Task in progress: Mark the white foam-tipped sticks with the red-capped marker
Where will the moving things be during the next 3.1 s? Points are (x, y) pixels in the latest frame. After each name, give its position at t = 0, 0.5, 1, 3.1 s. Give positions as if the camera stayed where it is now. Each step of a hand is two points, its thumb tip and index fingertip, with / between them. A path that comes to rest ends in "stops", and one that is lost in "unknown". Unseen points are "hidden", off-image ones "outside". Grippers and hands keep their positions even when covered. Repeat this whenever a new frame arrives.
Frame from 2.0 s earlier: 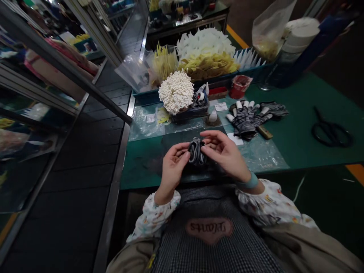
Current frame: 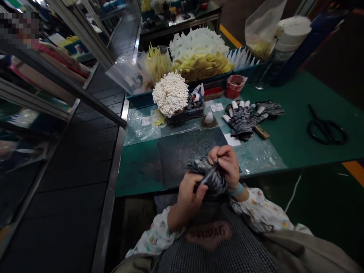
grey knit work glove: (209, 176) (200, 183) (199, 162) (339, 2)
dark grey knit work glove: (205, 171) (199, 178) (197, 160) outside
left hand: (203, 185)/(205, 183) (187, 183)/(198, 183) (196, 166)/(197, 164) unknown
right hand: (220, 159)/(220, 156) (211, 163)/(207, 161) (203, 173)/(202, 154) (330, 16)/(333, 2)

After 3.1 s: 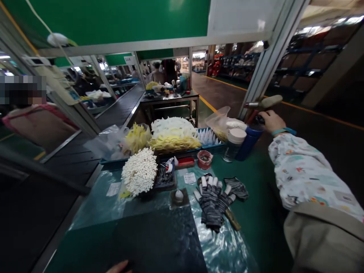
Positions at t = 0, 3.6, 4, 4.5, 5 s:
striped gloves with white fingertips: (213, 201) (222, 192) (200, 225) (200, 220) (200, 215)
right hand: (259, 125)/(257, 118) (231, 189)/(230, 187) (188, 206)/(190, 191) (136, 198)/(113, 202) (110, 223)/(105, 218)

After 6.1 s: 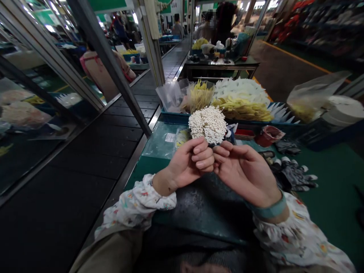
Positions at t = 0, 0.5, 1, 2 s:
left hand: (204, 138)/(194, 153) (205, 137)/(195, 153) (203, 131)/(196, 141) (229, 164)/(232, 155)
right hand: (228, 148)/(232, 150) (229, 148)/(233, 150) (217, 143)/(225, 150) (229, 154)/(238, 167)

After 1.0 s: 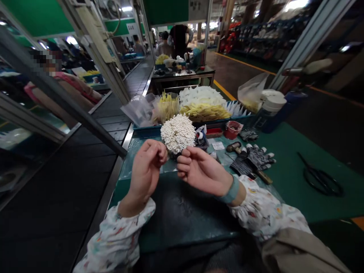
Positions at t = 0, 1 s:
left hand: (161, 145)/(159, 155) (189, 169)/(192, 159)
right hand: (184, 149)/(189, 155) (189, 159)/(201, 168)

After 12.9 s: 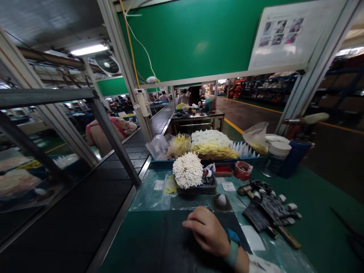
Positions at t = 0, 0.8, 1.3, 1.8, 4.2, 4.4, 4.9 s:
right hand: (195, 225)/(182, 224) (197, 222)/(189, 221) (205, 168)/(200, 164) (197, 153)/(197, 156) (240, 147)/(242, 143) (242, 150)/(244, 147) (237, 173)/(241, 174)

